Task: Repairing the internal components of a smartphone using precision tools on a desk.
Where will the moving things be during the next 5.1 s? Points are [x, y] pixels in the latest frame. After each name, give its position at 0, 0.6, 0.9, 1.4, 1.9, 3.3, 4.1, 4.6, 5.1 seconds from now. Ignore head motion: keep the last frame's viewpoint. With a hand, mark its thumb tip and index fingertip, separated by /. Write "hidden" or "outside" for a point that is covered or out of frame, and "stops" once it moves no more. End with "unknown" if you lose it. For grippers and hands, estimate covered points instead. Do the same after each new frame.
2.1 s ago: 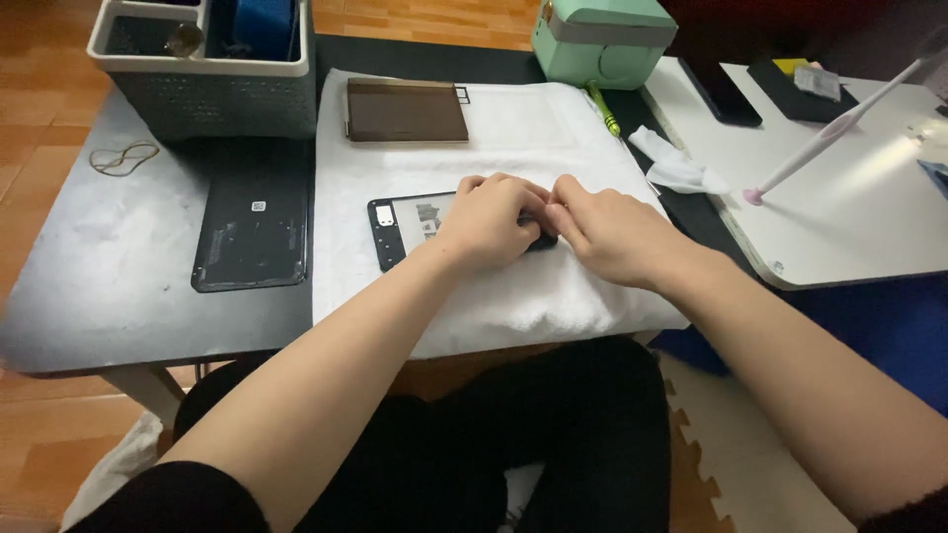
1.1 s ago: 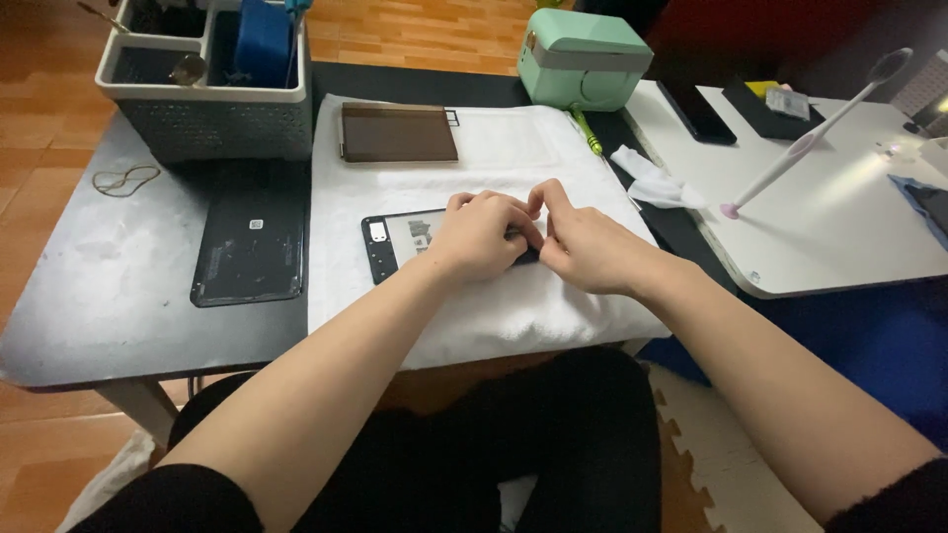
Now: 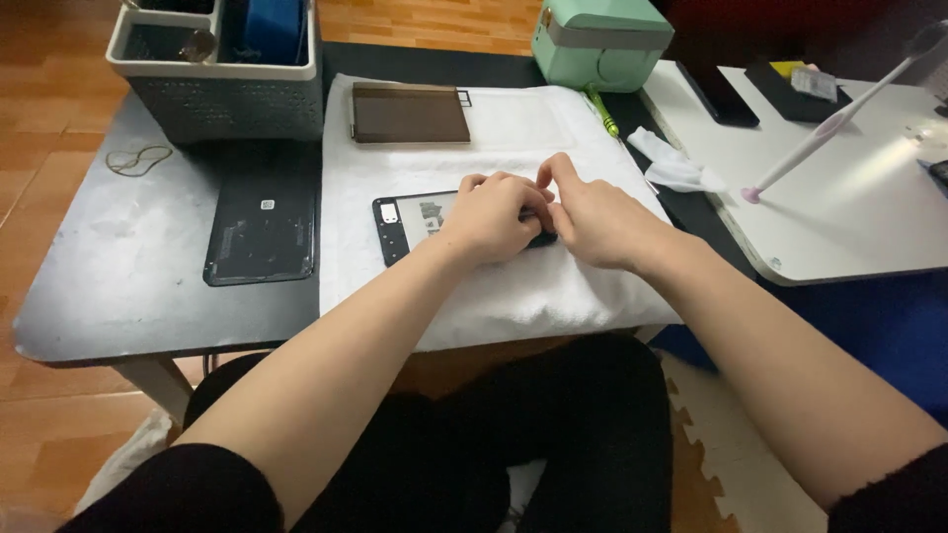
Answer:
right hand: [558, 214]/[550, 193] [555, 216]/[548, 199] [560, 227]/[547, 198] [564, 228]/[546, 193] [566, 215]/[554, 188] [569, 226]/[548, 195] [556, 215]/[537, 186] [562, 234]/[532, 186] [565, 234]/[533, 188]

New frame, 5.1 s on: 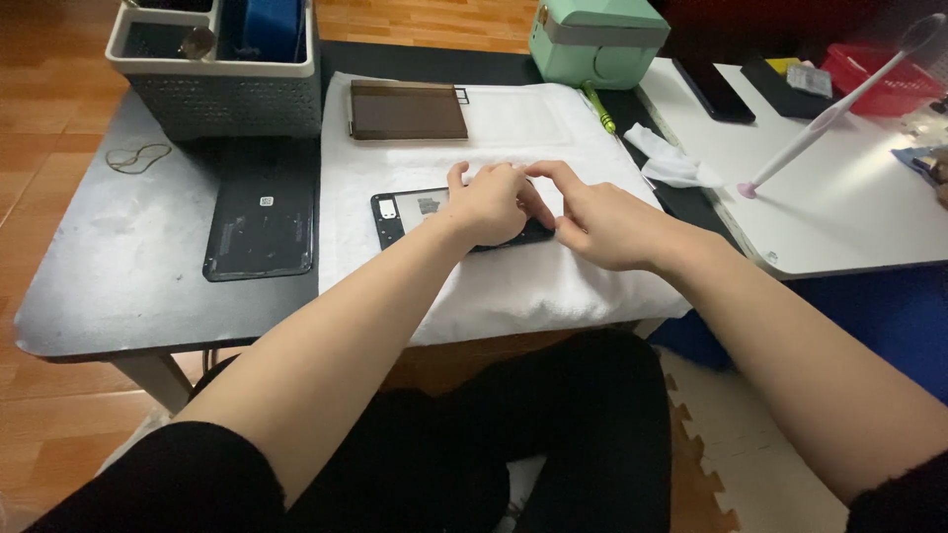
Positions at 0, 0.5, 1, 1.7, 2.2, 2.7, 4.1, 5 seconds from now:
small metal screwdriver: hidden [560, 224] [572, 218] [587, 210] [586, 211] [584, 211] [561, 196] [555, 177]
left hand: [521, 217]/[548, 225] [521, 214]/[546, 225] [528, 215]/[553, 224] [561, 232]/[557, 224] [533, 189]/[530, 193] [356, 104]/[365, 100] [474, 186]/[464, 171] [480, 195]/[474, 183]
right hand: [564, 227]/[532, 182] [558, 210]/[533, 157] [574, 221]/[552, 159] [597, 195]/[590, 166] [594, 196]/[585, 174] [587, 192]/[578, 175] [555, 164]/[568, 195] [536, 176]/[558, 210]

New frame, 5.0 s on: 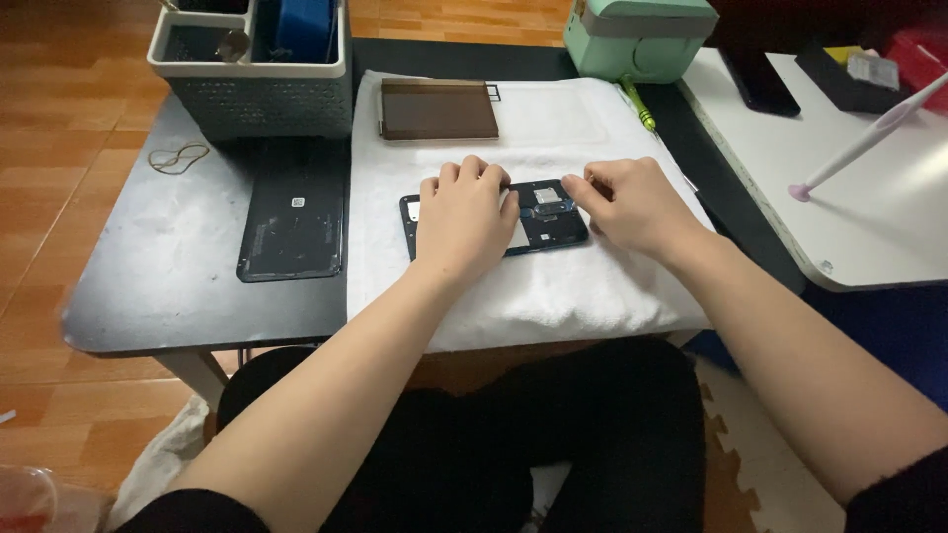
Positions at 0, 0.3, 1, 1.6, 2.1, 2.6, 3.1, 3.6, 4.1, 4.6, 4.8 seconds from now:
small metal screwdriver: [590, 181] [560, 164] [538, 169] stops
left hand: [510, 199]/[503, 186] [510, 198]/[500, 186] [506, 200]/[500, 187] [506, 199]/[499, 187] [508, 201]/[500, 189] [507, 200]/[501, 187] [512, 200]/[527, 183] stops
right hand: [570, 179]/[591, 215] [552, 153]/[566, 175] [529, 157]/[554, 175] [531, 156]/[556, 174] [530, 156]/[540, 171] [526, 159]/[551, 175] [545, 171]/[542, 165] [539, 155]/[542, 168] [527, 167]/[538, 167] [548, 167]/[535, 155] [543, 162]/[534, 160]

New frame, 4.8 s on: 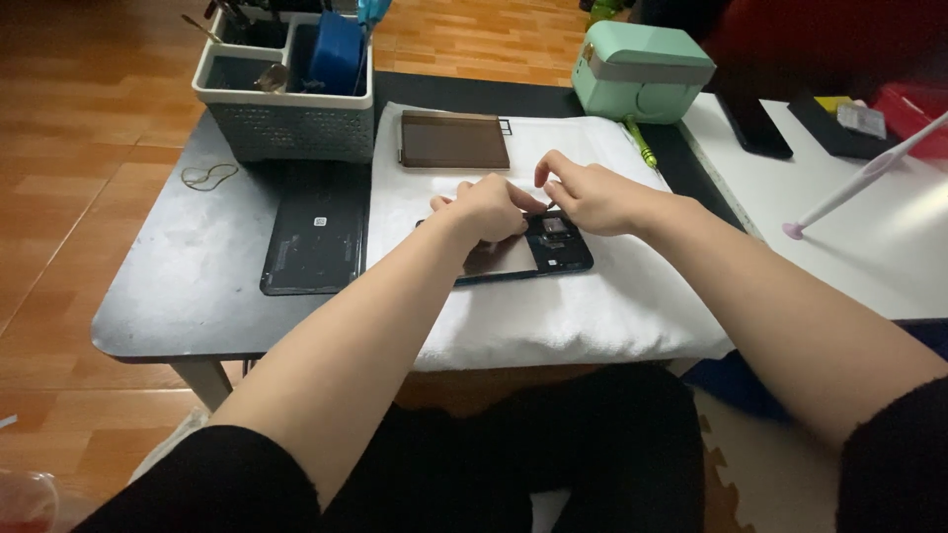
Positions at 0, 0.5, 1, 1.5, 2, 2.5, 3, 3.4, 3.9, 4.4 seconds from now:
right hand: [554, 191]/[545, 189] [556, 199]/[540, 188] [559, 202]/[540, 183] [551, 183]/[540, 164] [557, 200]/[539, 171] [559, 192]/[544, 172] [560, 187]/[549, 165] [559, 200]/[546, 168] [555, 192]/[542, 169] [569, 199]/[548, 175]

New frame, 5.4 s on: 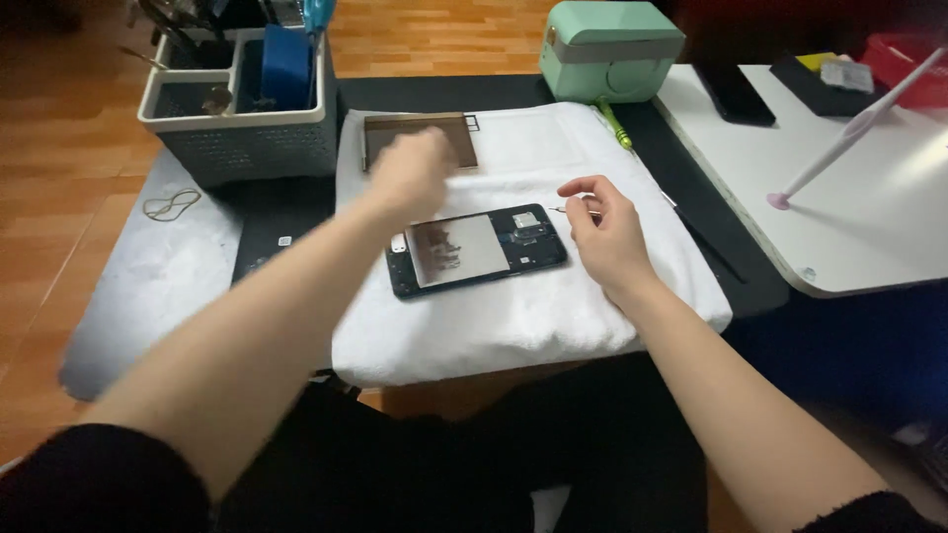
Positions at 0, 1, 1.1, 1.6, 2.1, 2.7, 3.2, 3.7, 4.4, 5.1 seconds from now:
small metal screwdriver: [569, 210] [574, 202] [574, 202] [539, 194] [496, 200] [495, 201] [491, 204] hidden hidden [479, 192]
left hand: [444, 174]/[447, 172] [367, 164]/[374, 157] [364, 166]/[371, 158] [441, 200]/[450, 194] [467, 217]/[474, 214] [469, 218]/[483, 212] [470, 219]/[487, 213] [471, 220]/[486, 212] [466, 223]/[484, 216] [489, 209]/[483, 220]
right hand: [573, 206]/[559, 194] [578, 203]/[565, 196] [577, 205]/[563, 198] [535, 176]/[531, 191] [489, 181]/[493, 196] [484, 179]/[496, 200] [487, 178]/[510, 210] [489, 184]/[505, 205] [490, 196]/[503, 198] [737, 401]/[753, 390]

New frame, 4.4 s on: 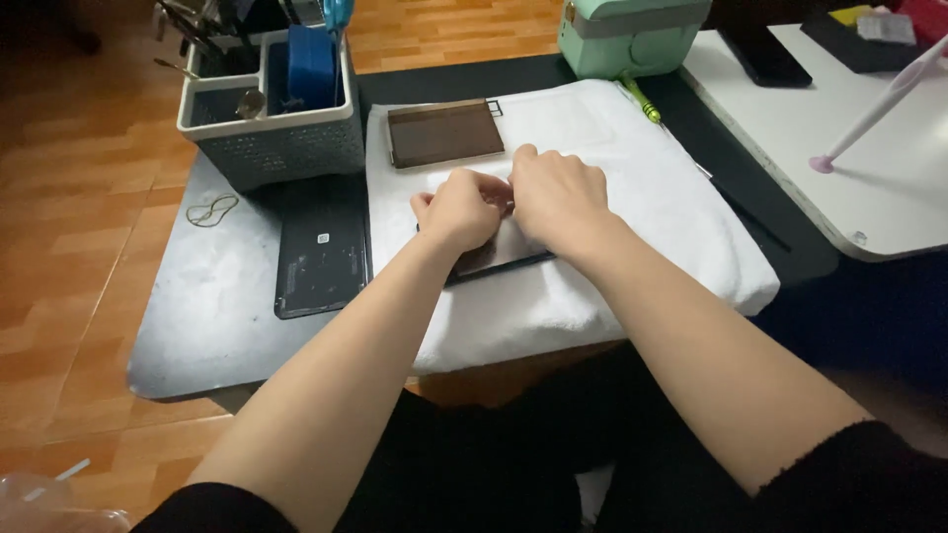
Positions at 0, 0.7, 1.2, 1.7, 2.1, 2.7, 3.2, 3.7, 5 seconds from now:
small metal screwdriver: hidden [512, 176] [507, 177] [507, 177] [504, 176] [518, 176] [542, 171] [532, 178] [524, 186]
white tissue: hidden hidden hidden [845, 140] [794, 143] [693, 150] stops
left hand: [500, 209]/[517, 201] [524, 193]/[517, 204] [522, 203]/[514, 200] [522, 202]/[513, 200] [515, 201]/[509, 201] [522, 205]/[516, 199] [492, 195]/[508, 185] [497, 197]/[510, 192] [501, 198]/[512, 195]
right hand: [523, 179]/[536, 181] [787, 374]/[803, 361] [941, 430]/[913, 409] [841, 45]/[820, 29] [586, 145]/[596, 143] [516, 164]/[537, 183] [533, 174]/[535, 177] [529, 169]/[531, 179] [533, 186]/[531, 186]

